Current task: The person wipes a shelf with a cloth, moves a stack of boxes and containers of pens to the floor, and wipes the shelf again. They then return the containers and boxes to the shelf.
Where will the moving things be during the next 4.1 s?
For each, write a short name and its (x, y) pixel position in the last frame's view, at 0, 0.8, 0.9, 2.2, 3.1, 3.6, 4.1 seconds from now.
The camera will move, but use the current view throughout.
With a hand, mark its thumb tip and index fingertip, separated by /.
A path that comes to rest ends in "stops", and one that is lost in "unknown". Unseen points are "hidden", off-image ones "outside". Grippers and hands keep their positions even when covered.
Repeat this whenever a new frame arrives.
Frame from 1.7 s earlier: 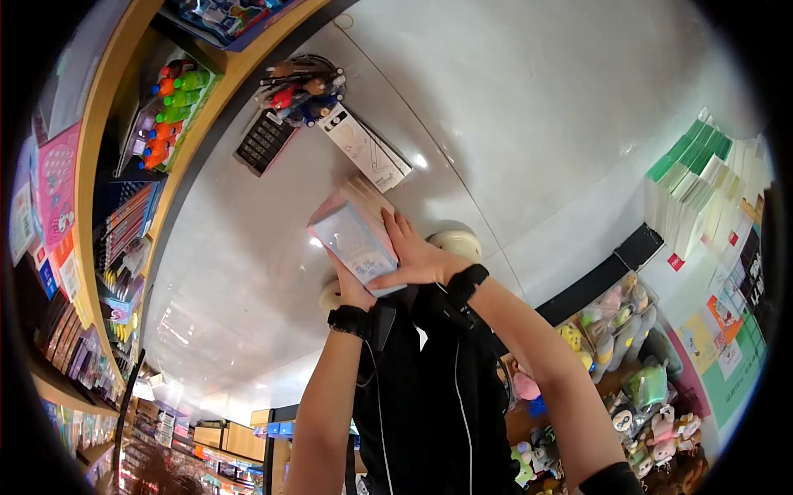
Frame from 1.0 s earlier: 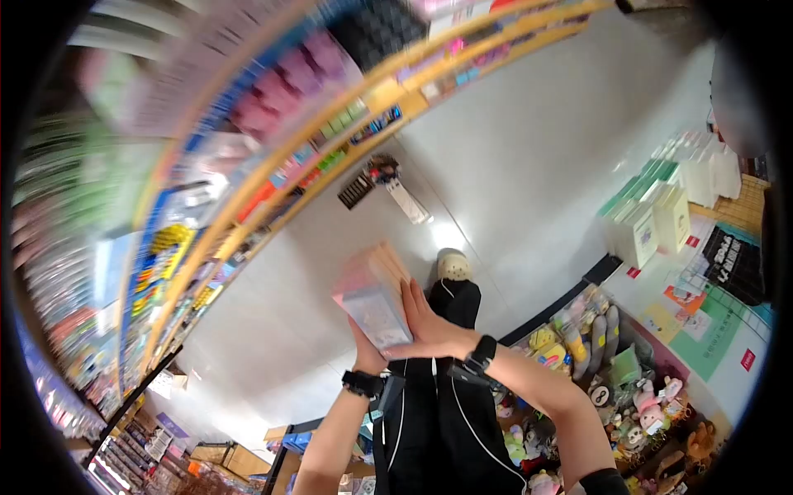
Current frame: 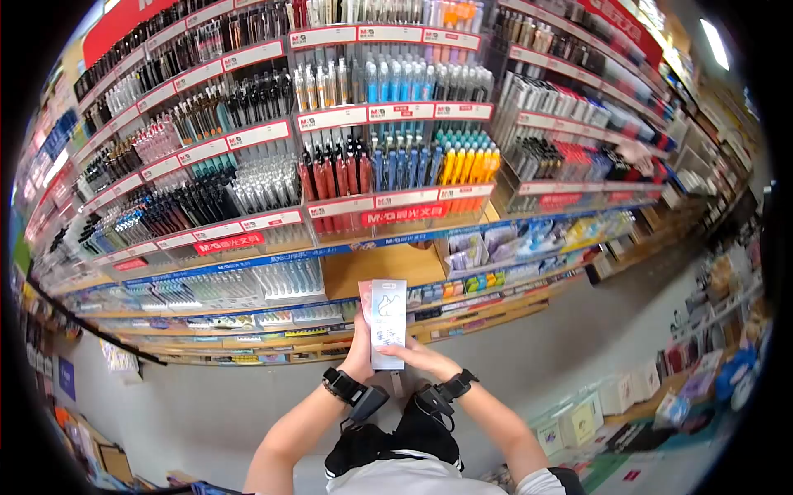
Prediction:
stack of pastel boxes: (385, 322) (365, 280) (363, 280) (344, 279) (334, 268) (328, 276) (328, 271)
left hand: (361, 305)/(396, 309) (339, 257)/(366, 265) (339, 257)/(361, 265) (340, 308)/(331, 305) (338, 298)/(329, 308) (348, 275)/(306, 285) (346, 274)/(311, 276)
right hand: (382, 351)/(384, 327) (362, 270)/(351, 276) (360, 263)/(350, 270) (383, 230)/(373, 236) (362, 247)/(345, 240) unknown

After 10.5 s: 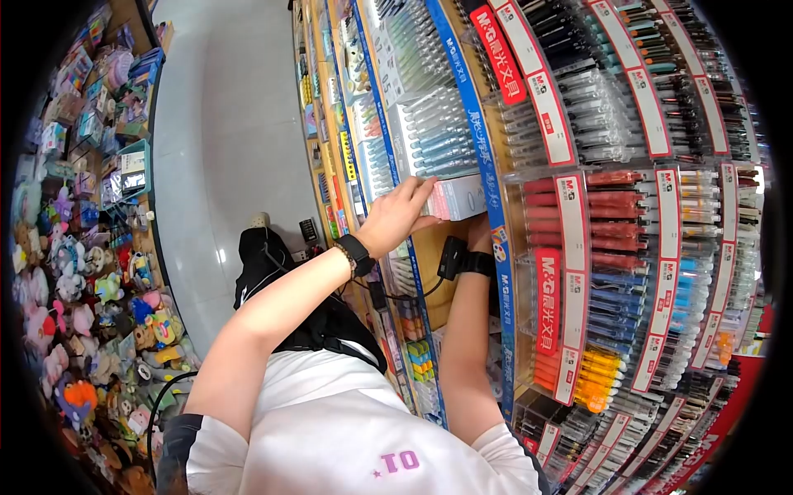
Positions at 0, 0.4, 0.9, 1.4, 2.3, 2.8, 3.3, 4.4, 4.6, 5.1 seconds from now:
left hand: (438, 220)/(435, 179) (435, 219)/(431, 179) (434, 220)/(435, 179) (437, 218)/(437, 176) (432, 222)/(428, 180) (433, 218)/(427, 174) (438, 219)/(440, 176) (422, 221)/(422, 179) stops

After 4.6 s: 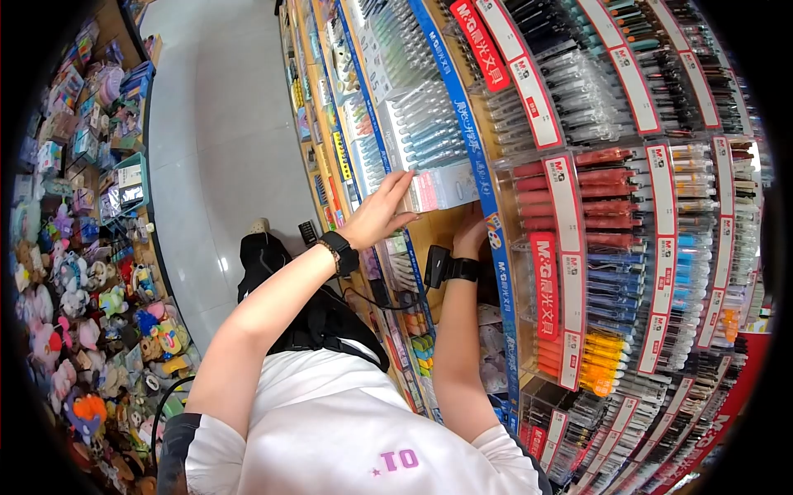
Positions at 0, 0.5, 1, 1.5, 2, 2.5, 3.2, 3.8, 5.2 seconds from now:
small red box with black contents: (309, 231) (309, 231) (309, 231) (309, 231) (309, 231) (304, 227) (273, 229) (431, 275) hidden
left hand: (415, 215)/(412, 171) (416, 217)/(412, 172) (305, 222)/(285, 190) (240, 257)/(234, 244) (255, 270)/(253, 265) (262, 261)/(262, 255) (254, 240)/(255, 232) (249, 226)/(257, 216) (205, 266)/(207, 252)

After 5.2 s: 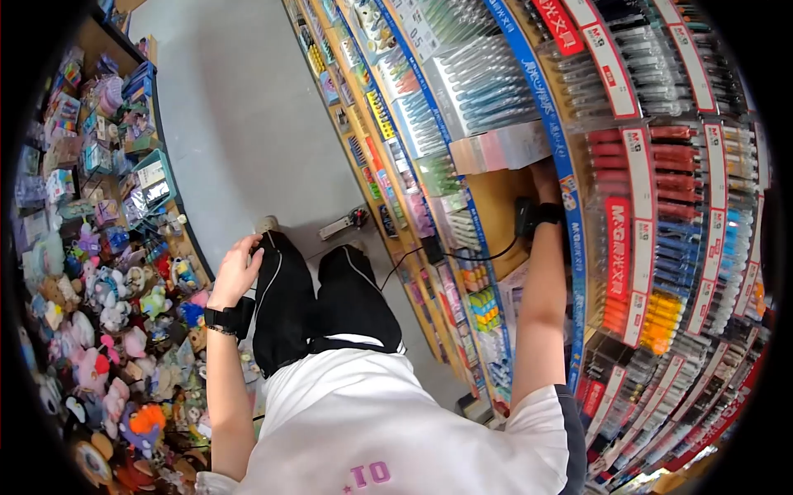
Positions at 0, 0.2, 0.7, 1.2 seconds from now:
left hand: (259, 252)/(258, 238) (236, 242)/(237, 228) (239, 229)/(243, 216) (293, 304)/(292, 300)
right hand: (526, 163)/(542, 151) (531, 183)/(548, 173) (421, 245)/(418, 242) (358, 249)/(362, 243)

